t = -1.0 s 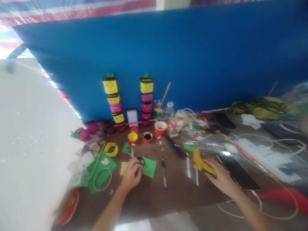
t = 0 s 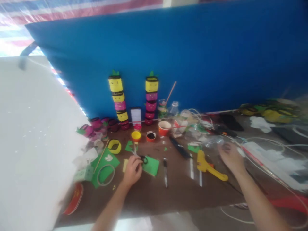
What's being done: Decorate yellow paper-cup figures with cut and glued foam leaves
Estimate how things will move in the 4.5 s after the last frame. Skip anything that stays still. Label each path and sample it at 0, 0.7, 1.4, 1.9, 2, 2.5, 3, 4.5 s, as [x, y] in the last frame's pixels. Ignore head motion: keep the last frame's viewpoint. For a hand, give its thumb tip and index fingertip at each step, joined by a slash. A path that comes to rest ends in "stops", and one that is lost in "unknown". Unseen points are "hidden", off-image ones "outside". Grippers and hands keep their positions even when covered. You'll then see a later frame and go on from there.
black and clear pen: [166, 173] [164, 168] [165, 169] [167, 159] stops
clear packet of colored paper squares: [151, 166] [151, 166] [151, 166] [151, 166] [151, 166] [151, 168] [152, 169] [147, 175]
left hand: [139, 164]/[143, 163] [133, 163]/[137, 162] [135, 162]/[138, 154] [132, 156]/[136, 156] [132, 155]/[136, 155] [154, 179]/[153, 158] [153, 182]/[151, 160] [143, 160]/[155, 179]

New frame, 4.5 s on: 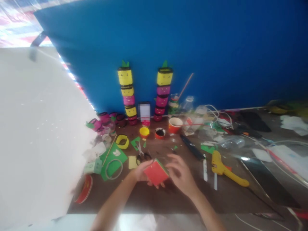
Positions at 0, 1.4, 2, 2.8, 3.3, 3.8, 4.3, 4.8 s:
clear packet of colored paper squares: [156, 173] [155, 174] [155, 165] [161, 172] [163, 167] [164, 170] [161, 157] [161, 157]
green square sheet: hidden [162, 168] [158, 173] [173, 166] [190, 170] [178, 167] [168, 164] [166, 161]
left hand: [152, 158]/[164, 178] [152, 159]/[164, 178] [152, 157]/[162, 163] [165, 165]/[159, 162] [168, 162]/[163, 155] [164, 166]/[161, 149] [163, 177]/[170, 168] [166, 177]/[170, 166]
right hand: [170, 168]/[166, 169] [167, 165]/[165, 169] [168, 172]/[162, 166] [184, 164]/[181, 164] [200, 172]/[196, 173] unknown

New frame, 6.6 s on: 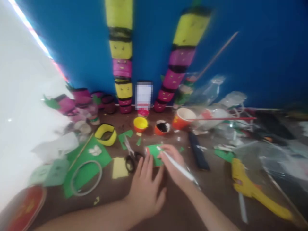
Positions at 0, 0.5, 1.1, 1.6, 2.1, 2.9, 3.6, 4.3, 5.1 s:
white marker pen: [178, 167] [170, 159] [169, 159] [167, 158] [165, 159] [172, 159] [171, 155] [173, 158] [174, 158]
right hand: [159, 152]/[158, 150] [158, 151]/[163, 164] [157, 153]/[165, 166] [155, 152]/[163, 164] [154, 151]/[161, 163] [159, 149]/[162, 160] [158, 144]/[160, 153] [163, 146]/[167, 158] [162, 147]/[165, 157]

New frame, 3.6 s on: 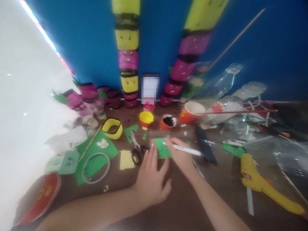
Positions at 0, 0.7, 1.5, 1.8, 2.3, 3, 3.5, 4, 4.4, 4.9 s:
white marker pen: [184, 149] [188, 152] [187, 152] [188, 152] [190, 153] stops
right hand: [166, 138]/[168, 147] [171, 140]/[175, 152] [170, 141]/[173, 152] [172, 142]/[176, 153] [173, 142]/[176, 153] [176, 140]/[177, 151] [175, 140]/[177, 151] [175, 141]/[178, 153] [175, 142]/[176, 153] [175, 144]/[176, 155]

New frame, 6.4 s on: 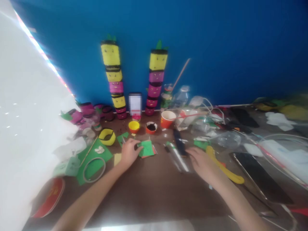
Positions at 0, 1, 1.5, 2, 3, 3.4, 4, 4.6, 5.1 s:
black-handled scissors: [127, 148] [127, 148] [127, 148] [136, 144] [156, 137] [149, 142] [150, 145] [151, 150] [150, 151]
green square sheet: [146, 148] [145, 147] [150, 151] [144, 145] [135, 134] [136, 133] [143, 137] [135, 134] [140, 136]
left hand: [141, 146]/[141, 143] [139, 150]/[143, 153] [141, 155]/[141, 148] [150, 167]/[154, 160] [132, 140]/[132, 136] [139, 144]/[138, 137] [143, 152]/[143, 141] [137, 142]/[135, 137] [140, 146]/[139, 141]
right hand: [191, 154]/[183, 150] [199, 166]/[196, 163] [117, 162]/[117, 167] unknown

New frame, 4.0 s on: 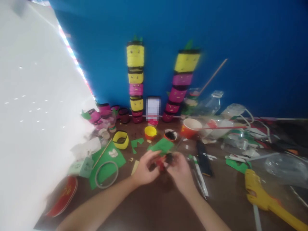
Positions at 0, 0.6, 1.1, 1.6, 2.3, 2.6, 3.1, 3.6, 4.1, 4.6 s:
black-handled scissors: [169, 157] [171, 164] [171, 166] [171, 164] stops
green square sheet: [162, 146] [151, 142] [158, 145] stops
left hand: [162, 166]/[161, 152] [154, 152]/[151, 146] [158, 158]/[156, 151] stops
right hand: [164, 161]/[170, 154] [165, 165]/[162, 163] [165, 165]/[161, 163] [166, 164]/[160, 162] [166, 162]/[163, 163] stops

